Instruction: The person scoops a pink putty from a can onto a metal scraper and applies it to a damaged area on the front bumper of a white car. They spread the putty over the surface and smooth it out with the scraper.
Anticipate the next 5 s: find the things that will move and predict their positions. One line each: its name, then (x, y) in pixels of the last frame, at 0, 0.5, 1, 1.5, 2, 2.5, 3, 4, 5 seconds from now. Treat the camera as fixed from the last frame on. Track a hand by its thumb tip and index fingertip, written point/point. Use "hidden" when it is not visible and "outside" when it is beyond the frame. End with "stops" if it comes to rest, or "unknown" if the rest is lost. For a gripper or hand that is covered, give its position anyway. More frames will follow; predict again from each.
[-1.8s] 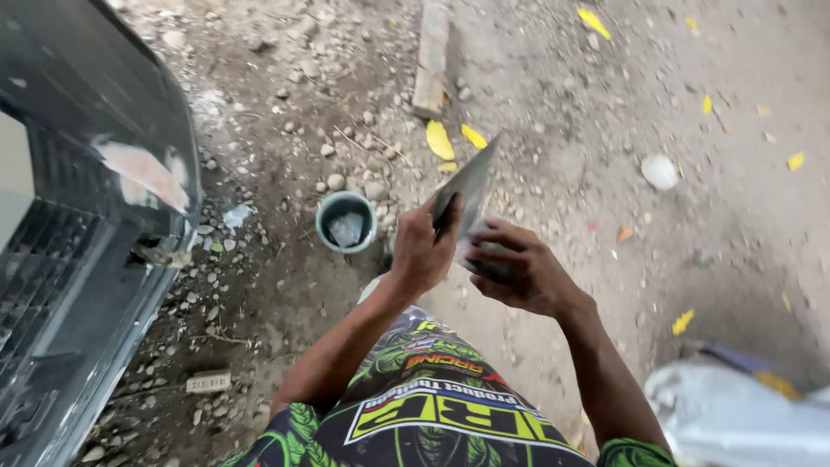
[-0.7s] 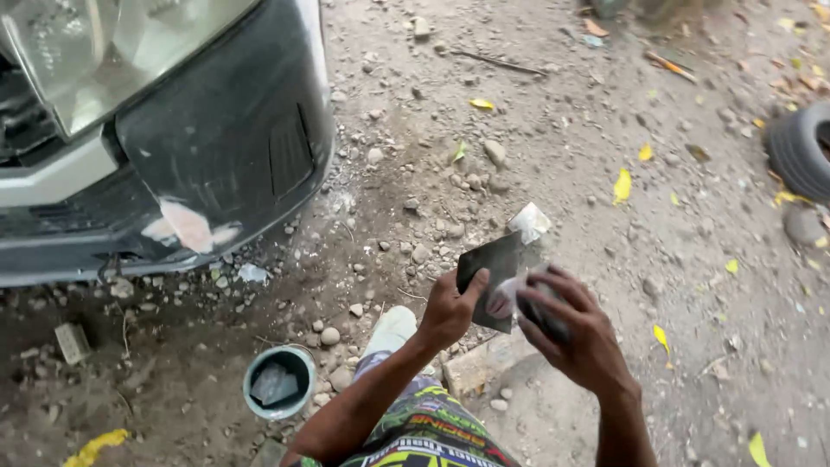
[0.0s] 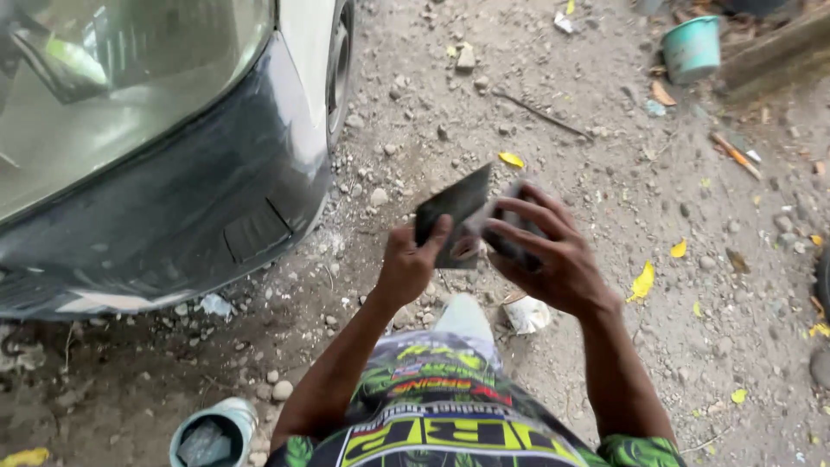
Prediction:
metal scraper with pink putty blob: (454, 218) (468, 76) (450, 16) outside outside outside outside outside outside
dark metal spreader blade: (511, 230) (539, 72) outside outside outside outside outside outside outside
left hand: (441, 217)/(438, 247) (465, 77)/(471, 102) (444, 9)/(450, 38) outside outside outside outside outside outside
right hand: (497, 261)/(490, 227) (542, 112)/(534, 79) (537, 10)/outside outside outside outside outside outside outside

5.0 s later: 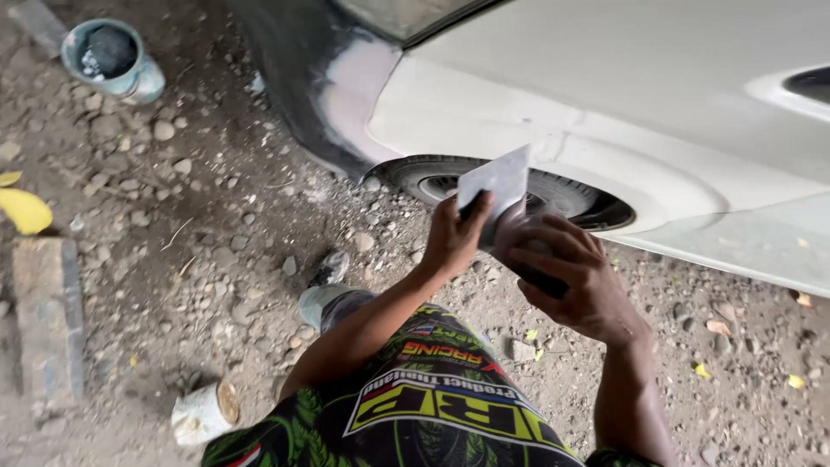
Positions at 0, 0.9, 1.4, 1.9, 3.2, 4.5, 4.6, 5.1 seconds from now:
metal scraper with pink putty blob: (495, 195) (510, 201) (515, 208) (540, 208) (632, 269) (663, 285) (666, 322) (653, 284)
dark metal spreader blade: (534, 253) (575, 248) (552, 259) (552, 254) (686, 333) (733, 327) (750, 312) (688, 238)
left hand: (490, 198)/(487, 223) (497, 198)/(504, 203) (507, 201)/(518, 207) (533, 227)/(534, 215) (637, 274)/(610, 297) (662, 269)/(650, 269) (663, 301)/(660, 300) (649, 272)/(634, 286)
right hand: (518, 285)/(512, 251) (546, 272)/(549, 245) (534, 299)/(548, 261) (518, 281)/(522, 250) (657, 357)/(664, 328) (734, 331)/(727, 301) (796, 332)/(769, 300) (806, 285)/(770, 259)

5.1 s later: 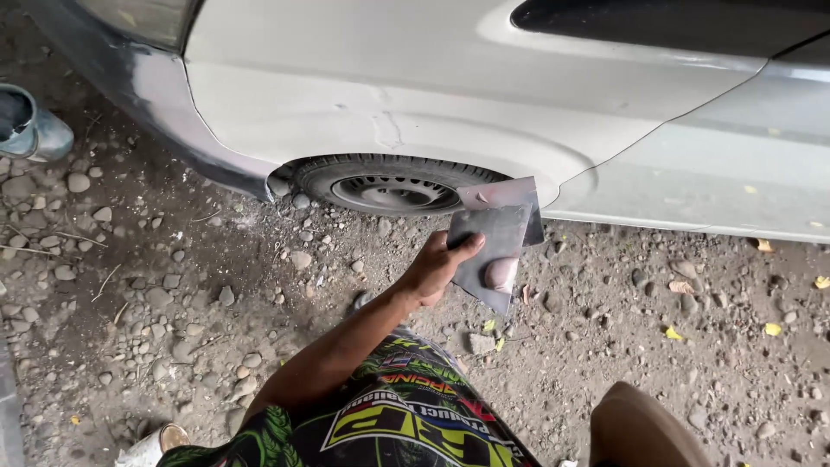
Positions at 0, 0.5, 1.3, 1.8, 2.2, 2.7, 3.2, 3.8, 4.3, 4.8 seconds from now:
metal scraper with pink putty blob: (489, 253) (489, 239) (477, 236) (447, 171) (419, 163) (437, 159) (433, 165) (430, 145) (418, 157) (423, 161)
dark metal spreader blade: (511, 201) (514, 187) (590, 217) (459, 221) (474, 198) (477, 196) (475, 197) (460, 212) (460, 191) (454, 195)
left hand: (479, 241)/(475, 258) (482, 224)/(487, 234) (471, 237)/(467, 240) (436, 177)/(440, 184) (410, 149)/(419, 156) (432, 152)/(436, 171) (424, 152)/(432, 161) (421, 154)/(421, 173) (409, 158)/(404, 183) (417, 161)/(415, 187)
right hand: (606, 228)/(572, 207) (634, 235)/(606, 218) (647, 237)/(616, 205) (435, 245)/(437, 217) (454, 229)/(463, 191) (452, 225)/(444, 193) (459, 225)/(469, 194) (432, 243)/(433, 216) (451, 209)/(457, 182) (429, 221)/(432, 189)

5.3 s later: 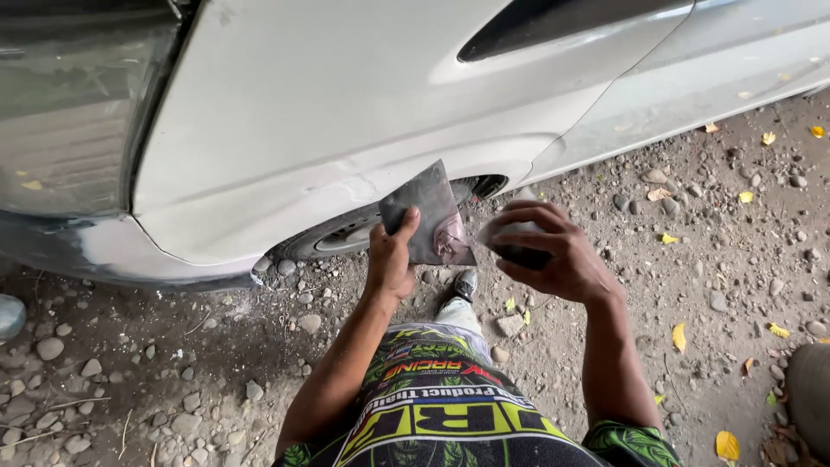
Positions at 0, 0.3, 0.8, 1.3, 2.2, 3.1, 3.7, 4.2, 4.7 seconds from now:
metal scraper with pink putty blob: (428, 218) (438, 213) (446, 213) (463, 202) (431, 234) (413, 202) (369, 230) (362, 223) (368, 217)
dark metal spreader blade: (514, 235) (505, 235) (494, 238) (487, 244) (492, 251) (488, 244) (494, 112) (487, 128) (472, 138)
left hand: (413, 214)/(416, 219) (432, 216)/(431, 239) (437, 206)/(442, 212) (459, 211)/(456, 227) (417, 217)/(416, 216) (404, 210)/(410, 224) (356, 230)/(356, 239) (348, 221)/(354, 225) (353, 214)/(358, 210)
right hand: (495, 272)/(487, 240) (485, 266)/(478, 240) (489, 270)/(489, 245) (470, 272)/(465, 250) (491, 297)/(478, 278) (480, 279)/(463, 262) (462, 127)/(473, 97) (455, 142)/(469, 115) (441, 150)/(451, 127)

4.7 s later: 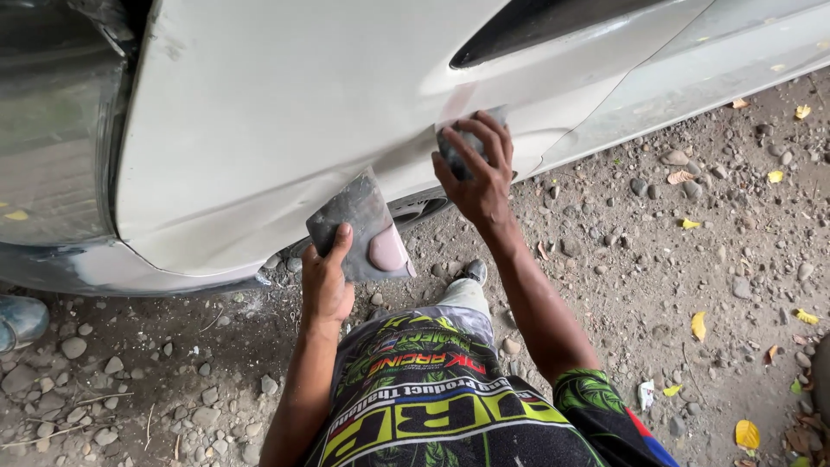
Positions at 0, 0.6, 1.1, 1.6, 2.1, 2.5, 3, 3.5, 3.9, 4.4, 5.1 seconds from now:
metal scraper with pink putty blob: (361, 231) (445, 204) (472, 192) (466, 203) (467, 202) (466, 204) (467, 207) (472, 215) (469, 218) (465, 219) (470, 211)
dark metal spreader blade: (468, 143) (537, 232) (586, 152) (581, 106) (578, 109) (578, 106) (575, 114) (606, 95) (588, 111) (570, 137) (521, 225)
left hand: (343, 229)/(350, 223) (432, 196)/(435, 197) (466, 183)/(466, 180) (459, 199)/(456, 197) (461, 199)/(457, 201) (460, 200)/(458, 198) (461, 207)/(459, 206) (467, 209)/(465, 208) (464, 215)/(460, 214) (458, 216)/(457, 212) (462, 219)/(464, 236)
right hand: (436, 156)/(446, 132) (524, 273)/(508, 246) (560, 175)/(565, 153) (546, 121)/(566, 98) (544, 127)/(563, 103) (542, 123)/(563, 99) (541, 132)/(561, 108) (571, 108)/(594, 84) (552, 129)/(572, 104) (543, 149)/(562, 122) (499, 263)/(497, 232)

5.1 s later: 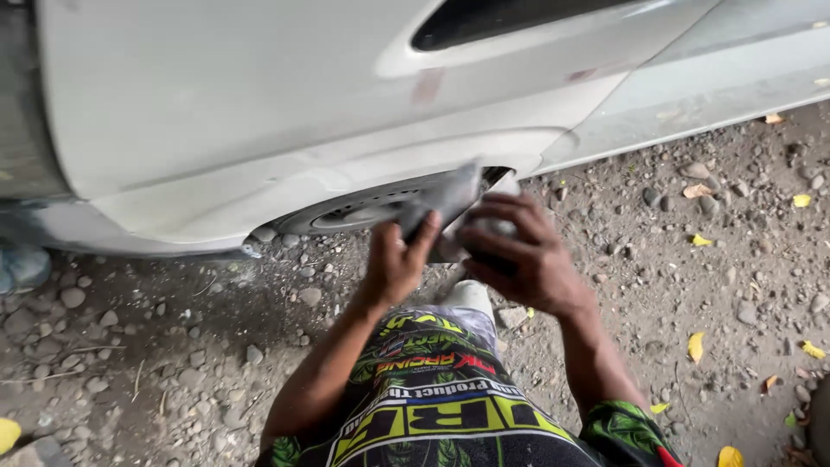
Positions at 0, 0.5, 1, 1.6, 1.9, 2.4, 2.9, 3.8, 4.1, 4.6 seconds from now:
metal scraper with pink putty blob: (442, 208) (387, 234) (303, 262) (205, 242) (176, 252) (210, 264) (212, 255) (220, 255) (219, 265) (216, 267)
dark metal spreader blade: (486, 228) (440, 274) (364, 274) (236, 275) (308, 220) (338, 172) (341, 186) (328, 167) (332, 171) (315, 182)
left hand: (431, 215)/(434, 233) (378, 240)/(388, 254) (283, 262)/(297, 263) (183, 231)/(205, 226) (162, 248)/(188, 244) (194, 256)/(213, 251) (196, 247)/(219, 243) (212, 250)/(223, 257) (207, 256)/(222, 258) (203, 261)/(219, 259)
right hand: (461, 265)/(459, 233) (435, 315)/(424, 282) (368, 324)/(345, 287) (250, 324)/(204, 313) (297, 245)/(285, 215) (312, 191)/(315, 166) (320, 204)/(321, 180) (303, 188)/(303, 161) (304, 182)/(307, 164) (288, 199)/(293, 172)

